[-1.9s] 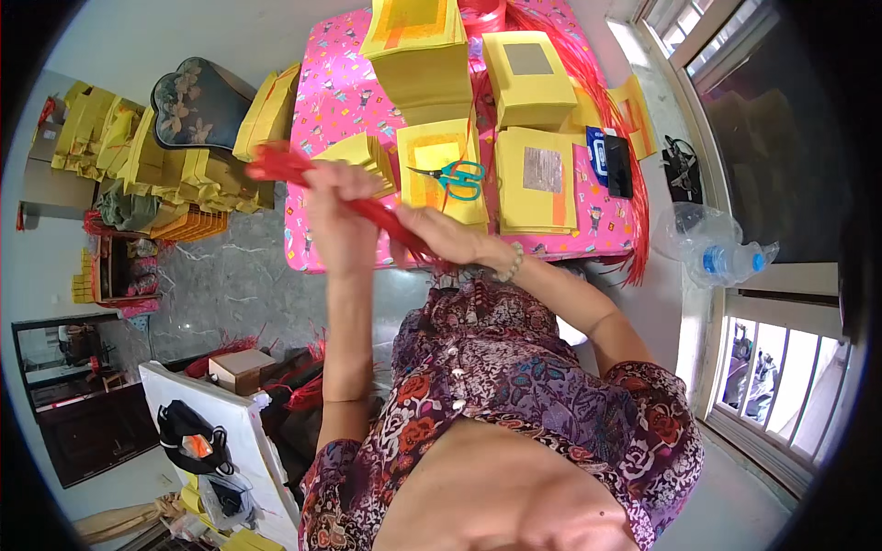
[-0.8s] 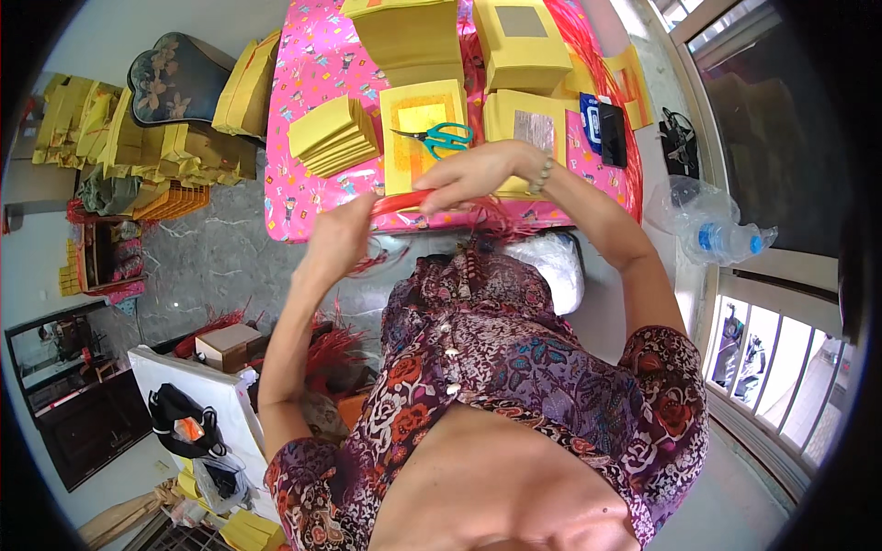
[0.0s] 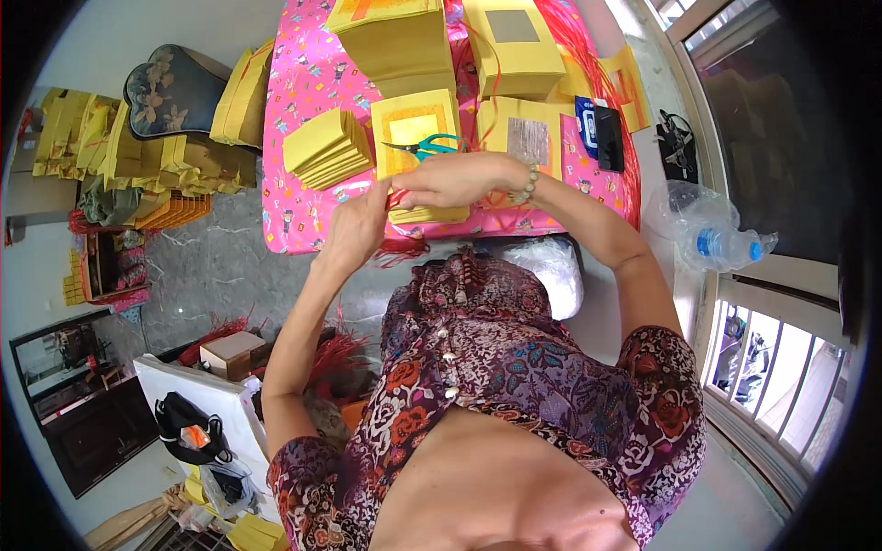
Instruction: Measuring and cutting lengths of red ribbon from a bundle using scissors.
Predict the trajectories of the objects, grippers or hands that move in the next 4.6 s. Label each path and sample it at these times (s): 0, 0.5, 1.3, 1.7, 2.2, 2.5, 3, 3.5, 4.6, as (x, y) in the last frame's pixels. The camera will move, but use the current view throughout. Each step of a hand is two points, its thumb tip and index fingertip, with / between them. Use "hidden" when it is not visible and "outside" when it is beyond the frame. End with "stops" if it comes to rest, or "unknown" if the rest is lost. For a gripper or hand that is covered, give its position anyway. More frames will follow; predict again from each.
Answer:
bundle of red ribbon loops: (395, 201) (387, 193) (418, 162) (399, 140) (397, 135) (323, 205) (363, 227) (377, 254) (444, 193)
left hand: (384, 212)/(389, 181) (340, 226)/(334, 200) (388, 191)/(389, 185) (401, 171)/(410, 168) (402, 167)/(405, 155) (232, 173)/(249, 183) (180, 285)/(184, 292) (251, 271)/(237, 299) (439, 224)/(427, 169)
right hand: (409, 212)/(417, 199) (470, 177)/(478, 169) (468, 144)/(480, 145) (437, 125)/(426, 127) (430, 107)/(416, 103) (396, 216)/(395, 252) (488, 209)/(500, 208) (471, 201)/(480, 206) (454, 202)/(467, 198)

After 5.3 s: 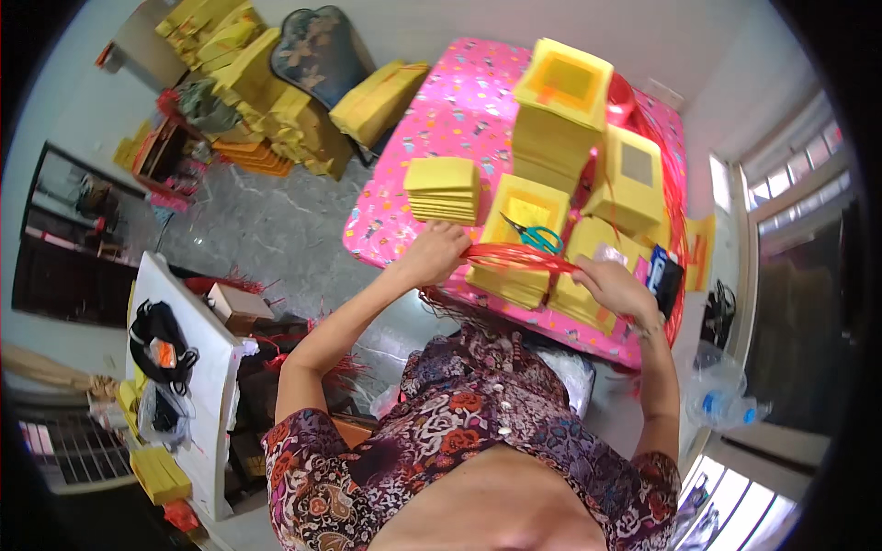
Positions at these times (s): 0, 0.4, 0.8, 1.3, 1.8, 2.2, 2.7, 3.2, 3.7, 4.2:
bundle of red ribbon loops: (503, 256) (513, 258) (509, 259) (520, 226) (530, 225) (490, 240) (470, 269) (457, 304) (492, 283) (482, 258)
left hand: (466, 256)/(471, 235) (514, 273)/(520, 236) (508, 269)/(508, 260) (504, 245)/(504, 251) (528, 254)/(537, 250) (460, 180)/(467, 203) (258, 205)/(259, 221) (262, 262)/(267, 267) (490, 291)/(496, 245) (407, 253)/(416, 246)
right hand: (574, 277)/(580, 276) (526, 272)/(530, 262) (540, 268)/(543, 262) (571, 245)/(574, 235) (549, 204)/(542, 193) (519, 246)/(490, 267) (579, 301)/(584, 310) (584, 320)/(589, 325) (507, 293)/(514, 293) (559, 295)/(563, 289)

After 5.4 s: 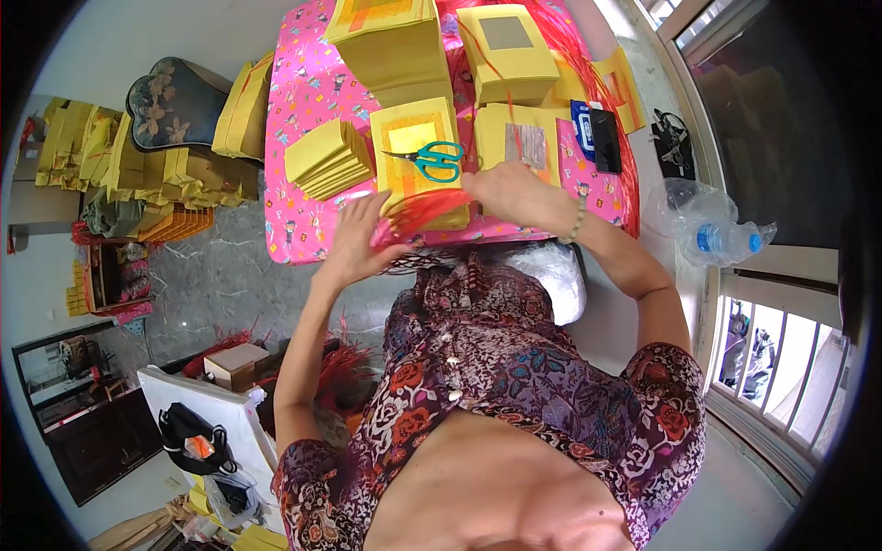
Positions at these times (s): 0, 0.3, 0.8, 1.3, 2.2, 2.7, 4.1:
bundle of red ribbon loops: (420, 209) (430, 223) (402, 180) (412, 181) (381, 186) (354, 246) (390, 217)
left hand: (399, 238)/(388, 195) (460, 234)/(438, 183) (419, 200)/(424, 203) (432, 184)/(435, 174) (396, 176)/(419, 202) (188, 246)/(199, 266) (295, 265)/(286, 247)
right hand: (481, 200)/(479, 189) (449, 225)/(447, 209) (452, 147)/(449, 139) (413, 150)/(406, 149) (417, 131)/(395, 143) (479, 245)/(490, 256) (502, 200)/(512, 194)

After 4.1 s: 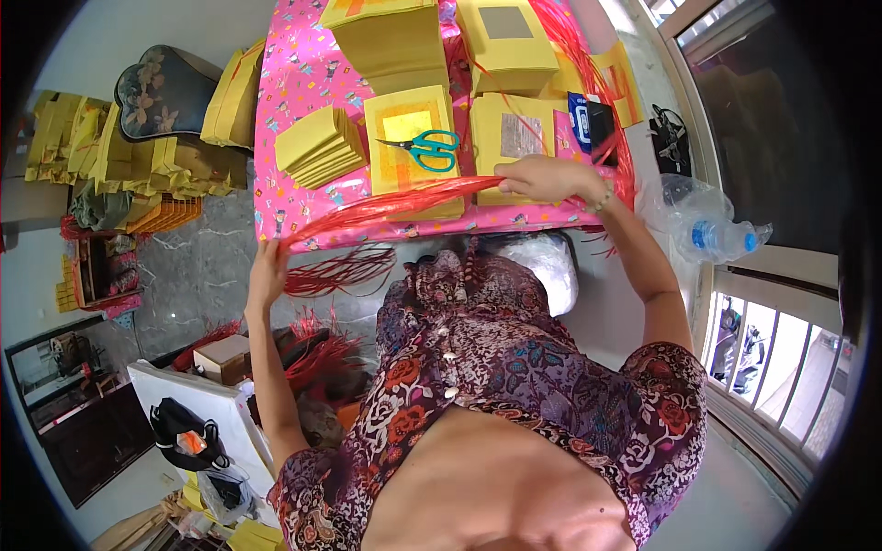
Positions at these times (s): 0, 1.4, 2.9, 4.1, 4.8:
bundle of red ribbon loops: (386, 205) (439, 209) (358, 195) (432, 242) (421, 214)
left hand: (288, 254)/(279, 235) (443, 218)/(437, 201) (270, 137)/(296, 161) (419, 252)/(423, 225) (411, 231)/(386, 166)
right hand: (502, 190)/(511, 185) (453, 213)/(457, 195) (406, 196)/(398, 238) (439, 254)/(442, 246) (449, 213)/(453, 200)

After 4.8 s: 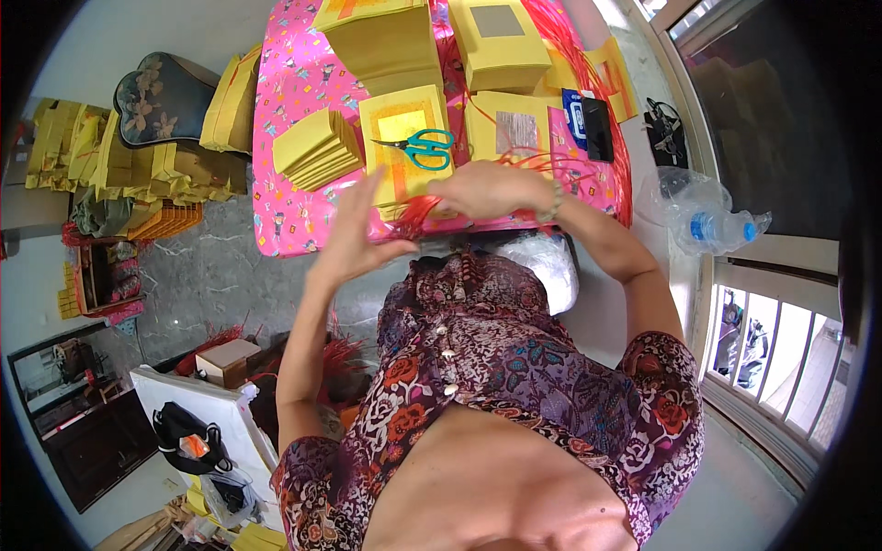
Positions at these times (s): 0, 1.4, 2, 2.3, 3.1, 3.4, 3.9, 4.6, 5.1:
bundle of red ribbon loops: (416, 214) (392, 171) (388, 153) (361, 175) (351, 232) (377, 237) (420, 215) (406, 206) (401, 203)
left hand: (406, 230)/(380, 166) (392, 196)/(399, 195) (404, 172)/(417, 171) (379, 176)/(394, 176) (172, 251)/(177, 266) (209, 280)/(220, 284) (423, 236)/(415, 209) (395, 231)/(373, 163) (338, 242)/(338, 225)
right hand: (445, 211)/(448, 198) (467, 143)/(471, 135) (400, 152)/(394, 151) (400, 150)/(381, 155) (488, 212)/(499, 223) (514, 192)/(525, 203) (424, 221)/(439, 229) (442, 195)/(453, 185) (494, 189)/(499, 178)

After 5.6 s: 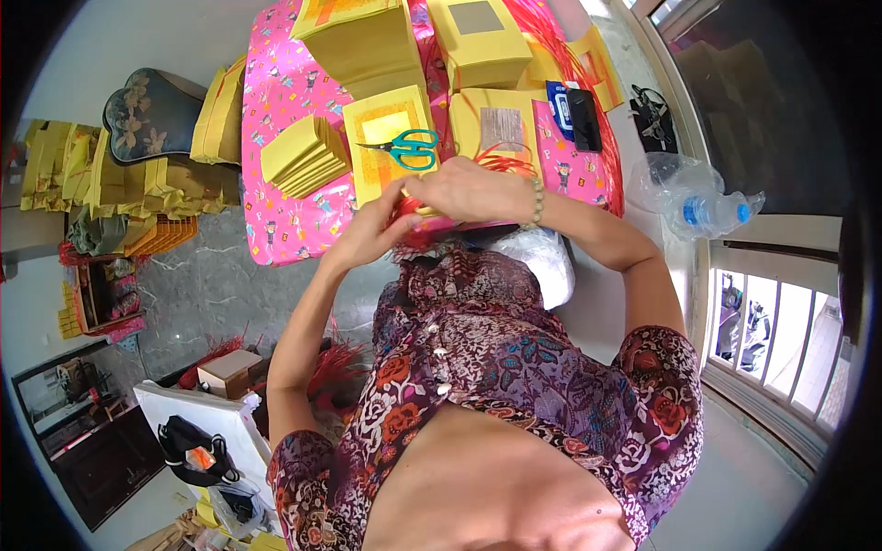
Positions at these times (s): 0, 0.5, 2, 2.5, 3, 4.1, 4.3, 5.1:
bundle of red ribbon loops: (409, 209) (408, 223) (379, 141) (336, 197) (378, 224) (392, 211) (381, 203) (415, 214)
left hand: (422, 225)/(409, 178) (410, 247)/(408, 222) (398, 168)/(408, 169) (241, 151)/(271, 164) (179, 283)/(187, 299) (328, 249)/(336, 232) (299, 255)/(303, 240) (419, 222)/(422, 202)
right hand: (432, 202)/(430, 189) (443, 208)/(439, 196) (392, 128)/(382, 125) (383, 196)/(379, 222) (524, 192)/(530, 202) (471, 192)/(474, 183) (484, 179)/(490, 167) (436, 206)/(436, 198)

